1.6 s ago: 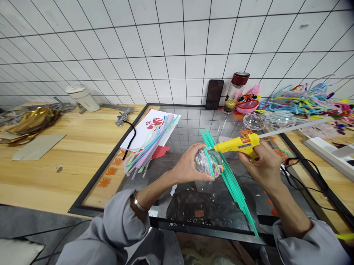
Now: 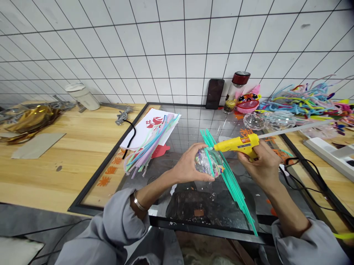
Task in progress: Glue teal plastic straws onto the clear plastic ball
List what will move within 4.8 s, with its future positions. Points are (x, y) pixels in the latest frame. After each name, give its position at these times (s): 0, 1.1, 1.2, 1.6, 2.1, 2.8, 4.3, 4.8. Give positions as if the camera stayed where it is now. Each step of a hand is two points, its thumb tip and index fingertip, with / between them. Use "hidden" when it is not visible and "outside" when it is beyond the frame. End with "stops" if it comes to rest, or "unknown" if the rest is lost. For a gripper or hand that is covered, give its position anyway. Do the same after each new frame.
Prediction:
right hand: (241, 151)/(244, 154) (236, 151)/(248, 158) (236, 151)/(248, 158) (236, 151)/(250, 160) (236, 152)/(247, 158) (234, 153)/(242, 157) (236, 151)/(245, 156) (240, 152)/(250, 156)

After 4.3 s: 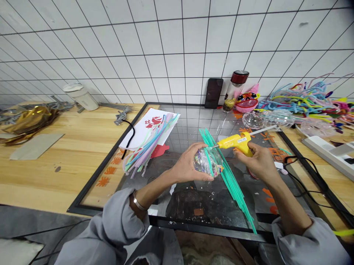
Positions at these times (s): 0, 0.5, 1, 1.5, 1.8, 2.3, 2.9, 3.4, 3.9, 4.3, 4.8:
left hand: (213, 182)/(209, 147) (213, 182)/(210, 148) (212, 180)/(211, 150) (212, 180)/(211, 149) (212, 179)/(211, 149) (212, 179)/(211, 149) (212, 180)/(211, 149) (213, 175)/(210, 148) stops

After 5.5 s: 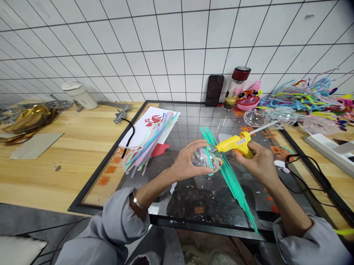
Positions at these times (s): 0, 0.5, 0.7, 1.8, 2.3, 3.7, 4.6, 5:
yellow hot glue gun: (237, 143) (236, 142) (237, 143) (237, 143) (237, 143) (237, 143) (245, 141) (244, 143)
right hand: (233, 152)/(243, 157) (232, 151)/(242, 155) (233, 152)/(243, 156) (233, 151)/(242, 155) (233, 151)/(244, 157) (232, 151)/(241, 155) (241, 148)/(251, 154) (241, 150)/(248, 152)

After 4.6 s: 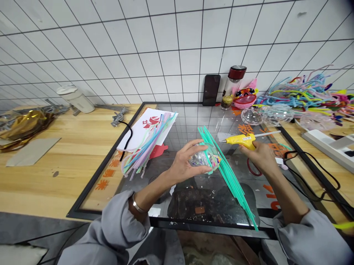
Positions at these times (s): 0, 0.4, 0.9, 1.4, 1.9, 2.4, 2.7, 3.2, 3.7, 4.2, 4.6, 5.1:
yellow hot glue gun: (243, 140) (242, 142) (248, 135) (238, 141) (236, 141) (237, 141) (237, 141) (237, 141) (244, 136) (243, 141) (242, 141) (247, 143)
right hand: (239, 147)/(249, 152) (240, 148)/(247, 150) (243, 142)/(254, 148) (234, 148)/(249, 155) (231, 149)/(245, 156) (233, 149)/(247, 157) (232, 149)/(246, 157) (233, 149)/(246, 157) (239, 145)/(250, 152) (241, 146)/(247, 152) (240, 146)/(249, 147) (223, 153)/(210, 152)

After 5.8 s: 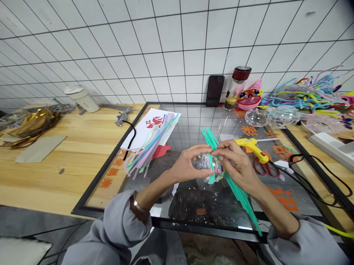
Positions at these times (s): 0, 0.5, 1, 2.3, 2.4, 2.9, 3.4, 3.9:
left hand: (212, 174)/(214, 153) (214, 184)/(211, 141) (214, 184)/(208, 141) (211, 186)/(208, 141) (213, 188)/(206, 139) (215, 189)/(214, 146) (215, 184)/(215, 151) (215, 184)/(213, 153)
right hand: (221, 157)/(211, 156) (213, 186)/(213, 162) (209, 183)/(209, 160) (212, 176)/(223, 154) (212, 176)/(221, 153) (210, 179)/(215, 155) (211, 180)/(213, 156) (209, 181)/(211, 156)

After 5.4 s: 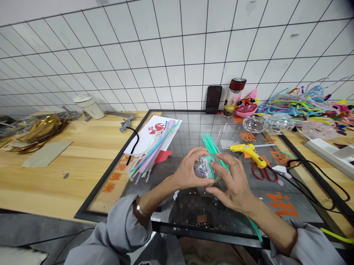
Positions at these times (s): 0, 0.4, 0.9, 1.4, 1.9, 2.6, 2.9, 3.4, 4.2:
clear plastic ball with teal band and colorful filling: (207, 169) (208, 170) (207, 168) (205, 164) stops
single teal straw: hidden hidden hidden hidden (227, 156) (287, 141) (276, 131) (287, 142) (269, 152)
left hand: (215, 184)/(211, 157) (214, 185)/(213, 159) (212, 181)/(210, 157) (209, 173)/(204, 152) (209, 173)/(205, 151) (208, 172)/(204, 151) stops
right hand: (209, 187)/(211, 165) (216, 176)/(212, 161) (241, 152)/(238, 144) (229, 156)/(226, 156) (229, 158)/(229, 160) (267, 144)/(258, 147) (253, 146)/(250, 151) (261, 141)/(250, 149) (231, 151)/(226, 152)

